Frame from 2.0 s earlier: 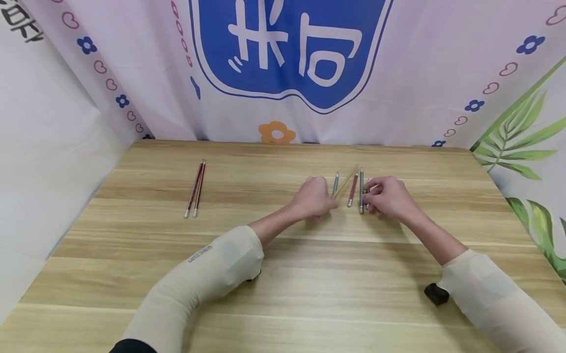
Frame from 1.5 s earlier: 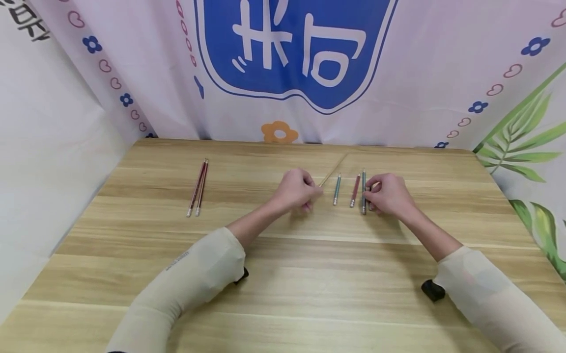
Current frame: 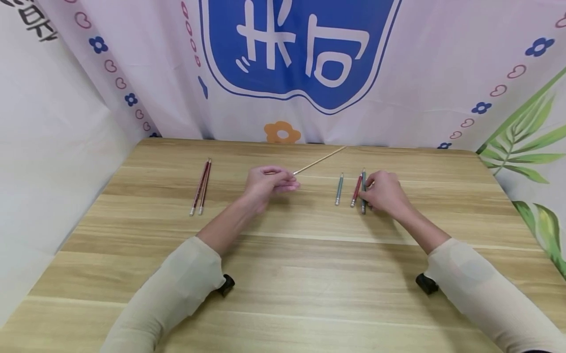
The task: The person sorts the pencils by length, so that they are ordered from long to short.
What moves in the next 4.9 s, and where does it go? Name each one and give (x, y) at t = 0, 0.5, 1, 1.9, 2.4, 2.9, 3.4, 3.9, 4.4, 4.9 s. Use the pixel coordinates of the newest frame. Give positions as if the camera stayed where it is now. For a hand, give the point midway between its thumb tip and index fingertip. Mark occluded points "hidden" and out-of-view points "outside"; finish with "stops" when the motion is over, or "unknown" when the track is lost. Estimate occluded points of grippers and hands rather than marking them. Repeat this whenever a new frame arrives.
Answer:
yellow wooden pencil: (319, 160) (308, 155) (288, 150) (270, 159) (264, 162) (260, 165) (248, 173) (232, 178) (220, 179) (216, 181)
long teal pencil: (363, 191) (364, 190) (366, 190) (357, 185) (347, 185) (341, 184) (337, 183) stops
left hand: (284, 175) (274, 172) (271, 171) (255, 181) (248, 183) (242, 185) (230, 188) (217, 189) (206, 190) (204, 190)
right hand: (354, 193) (355, 196) (357, 193) (347, 185) (339, 186) (333, 185) (329, 185) stops

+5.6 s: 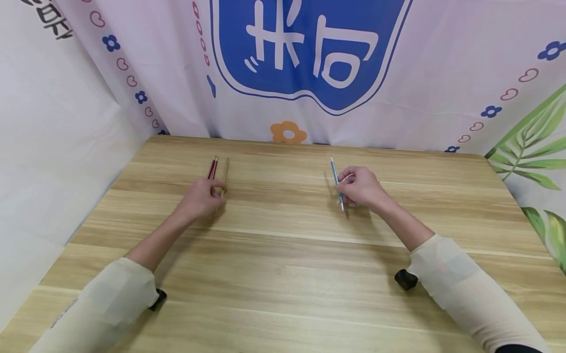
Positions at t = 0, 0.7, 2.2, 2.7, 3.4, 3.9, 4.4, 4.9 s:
long teal pencil: (338, 184) (333, 184) (318, 183) (308, 184) (290, 184) (285, 184) (276, 184) (266, 185)
left hand: (218, 196) (220, 198) (219, 182) stops
right hand: (330, 185) (327, 185) (311, 185) (299, 185) (283, 186) (278, 186) (269, 185) (259, 187)

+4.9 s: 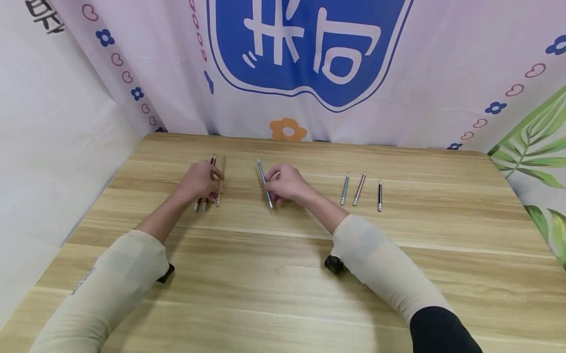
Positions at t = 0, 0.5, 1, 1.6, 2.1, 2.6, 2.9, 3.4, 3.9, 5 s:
long teal pencil: (265, 183) (257, 185) (251, 184) (243, 183) (237, 181) (235, 180) (234, 181) (233, 180) (232, 180) (235, 184)
right hand: (258, 185) (250, 186) (244, 186) (236, 185) (231, 182) (228, 180) (226, 180) (225, 180) (223, 178) (236, 177)

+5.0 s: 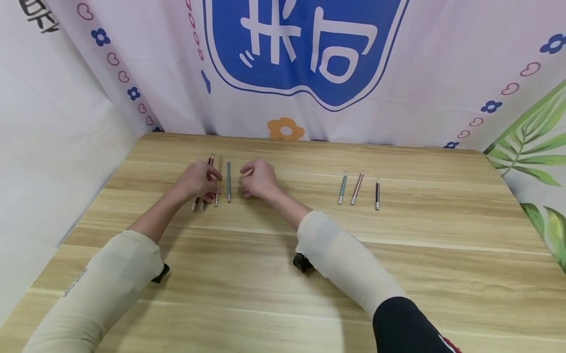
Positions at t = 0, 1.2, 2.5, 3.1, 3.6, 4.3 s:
left hand: (214, 184) (243, 178) (297, 183) (317, 186) (334, 186) (350, 187)
right hand: (233, 177) (264, 182) (314, 185) (332, 186) (347, 186) (361, 182)

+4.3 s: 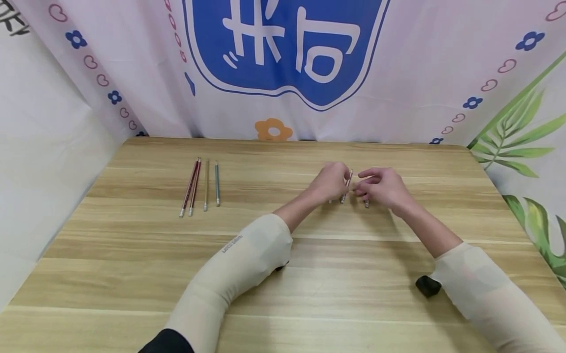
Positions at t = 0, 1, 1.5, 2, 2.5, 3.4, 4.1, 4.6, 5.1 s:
short red pencil: (348, 187) (350, 179) (351, 175) (341, 174) (328, 169) (303, 170) (282, 171) (269, 172) (255, 174)
left hand: (339, 187) (345, 186) (343, 178) (334, 183) (319, 176) (295, 174) (275, 174) (263, 175) (250, 176)
right hand: (350, 181) (351, 180) (349, 178) (342, 177) (330, 180) (323, 180) (323, 180) (320, 179) (315, 177)

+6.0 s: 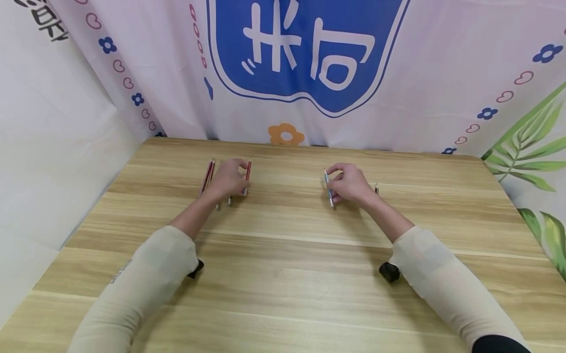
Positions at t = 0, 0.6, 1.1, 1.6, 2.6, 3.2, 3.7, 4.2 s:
short teal pencil: (329, 188) (326, 187) (325, 185) (324, 185) (306, 187) (297, 188) (293, 187) (286, 186)
right hand: (319, 180) (316, 180) (316, 179) (314, 179) (297, 180) (288, 181) (284, 180) (277, 180)

